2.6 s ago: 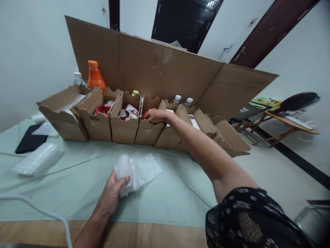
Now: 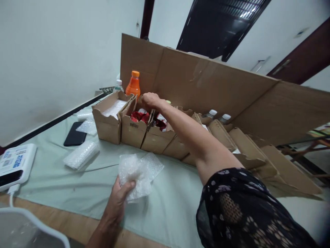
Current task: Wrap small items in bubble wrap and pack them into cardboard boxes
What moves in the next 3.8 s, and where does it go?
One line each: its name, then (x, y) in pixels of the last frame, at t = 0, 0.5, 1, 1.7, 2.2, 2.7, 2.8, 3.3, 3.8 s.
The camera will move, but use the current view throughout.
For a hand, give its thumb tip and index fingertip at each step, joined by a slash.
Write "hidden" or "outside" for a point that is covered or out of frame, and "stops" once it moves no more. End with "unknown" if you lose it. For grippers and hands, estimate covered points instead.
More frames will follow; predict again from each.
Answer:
bunch of bubble wrap pieces: (138, 175) (139, 174) (140, 174) (112, 190) (106, 195) (104, 194) (103, 196) (99, 197) outside
small bubble wrap sheet: (114, 108) (114, 108) (114, 108) (114, 108) (110, 108) (100, 54) (56, 44) (80, 135) (80, 135)

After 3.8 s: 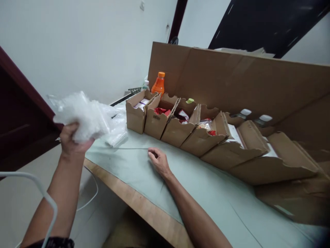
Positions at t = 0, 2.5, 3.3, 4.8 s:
bunch of bubble wrap pieces: (82, 117) (92, 133) (93, 130) (93, 130)
left hand: (78, 118)/(92, 111) (94, 140)/(83, 130) (97, 152)/(80, 136) unknown
right hand: (149, 152)/(146, 151) (130, 147)/(125, 142) (134, 160)/(131, 155) unknown

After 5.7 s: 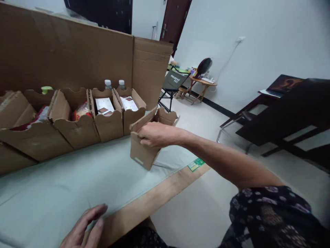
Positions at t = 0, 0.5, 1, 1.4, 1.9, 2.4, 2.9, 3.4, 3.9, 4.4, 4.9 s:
long bubble wrap sheet: outside outside outside outside outside outside (91, 198) (96, 196) (81, 202) (43, 229) outside
cardboard box with red and pink snack packets: (152, 138) (147, 151) (125, 138) (137, 127) stops
right hand: (143, 141)/(144, 147) (177, 135)/(174, 135) (154, 135)/(145, 137) (161, 146)/(157, 145) outside outside (119, 180)/(127, 181) (128, 175)/(128, 177) (100, 181)/(99, 180) outside outside

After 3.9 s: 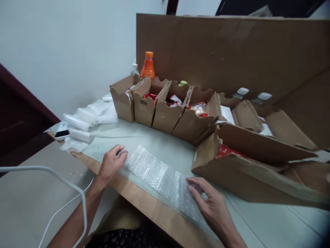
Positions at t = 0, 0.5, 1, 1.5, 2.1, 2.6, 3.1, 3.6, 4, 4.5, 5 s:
long bubble wrap sheet: (157, 178) (133, 168) (108, 164) (106, 115) stops
curled bubble wrap strip: (81, 135) (81, 135) (110, 120) (155, 154) (166, 188) (166, 188) (166, 189) (172, 192) (164, 178) (161, 177) (161, 183)
left hand: (127, 151)/(126, 153) (120, 161)/(124, 153) (89, 150)/(96, 147) (99, 130)/(78, 117) (172, 203)/(172, 193) unknown
right hand: (190, 185)/(186, 181) (121, 136)/(115, 135) (117, 123)/(117, 123) (170, 164)/(169, 163) (202, 230)/(191, 192) (230, 230)/(208, 196) (212, 230)/(202, 213) (182, 222)/(176, 213) (180, 214)/(178, 199) (171, 198)/(164, 191) (173, 195)/(169, 187)

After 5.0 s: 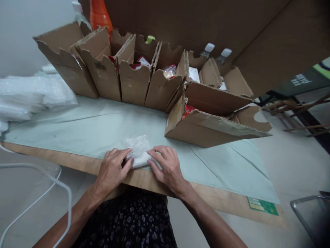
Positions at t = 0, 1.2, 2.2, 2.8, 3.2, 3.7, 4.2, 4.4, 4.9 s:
curled bubble wrap strip: (138, 152) (171, 163) (205, 121) (168, 146) (168, 146) (168, 146) (168, 146) (168, 146) hidden
cardboard box with red and pink snack packets: (212, 118) (212, 118) (219, 124) (227, 114) (207, 122) (173, 108) (181, 142) (181, 140) (244, 171)
left hand: (130, 157)/(132, 150) (152, 161)/(154, 142) (188, 135)/(200, 135) (183, 134)/(192, 111) (195, 133)/(184, 117) (155, 133)/(142, 122) (157, 156)/(145, 149) (155, 156)/(144, 146) (164, 160)/(162, 141)
right hand: (149, 159)/(145, 153) (184, 166)/(181, 163) (208, 120)/(210, 126) (257, 99)/(245, 98) (227, 142)/(226, 135) (203, 136)/(204, 129) (203, 176)/(216, 155) (215, 190)/(230, 144) (268, 201)/(314, 179)

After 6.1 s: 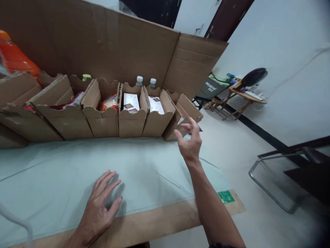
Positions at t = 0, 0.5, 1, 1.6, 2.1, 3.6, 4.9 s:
long bubble wrap sheet: outside outside outside outside outside outside (12, 193)
cardboard box with white carton: (158, 112) (168, 137) (188, 185) (98, 135) (95, 131) (91, 133) (61, 136)
left hand: (117, 194)/(122, 182) (114, 194)/(117, 181) (143, 196)/(140, 171) (76, 160)/(73, 148) (76, 162)/(67, 147) (74, 162)/(62, 147) outside
right hand: (172, 127)/(186, 114) (182, 161)/(181, 157) (196, 209)/(196, 196) (125, 151)/(127, 140) (128, 152)/(127, 146) (124, 152)/(130, 134) (47, 188)/(52, 169)

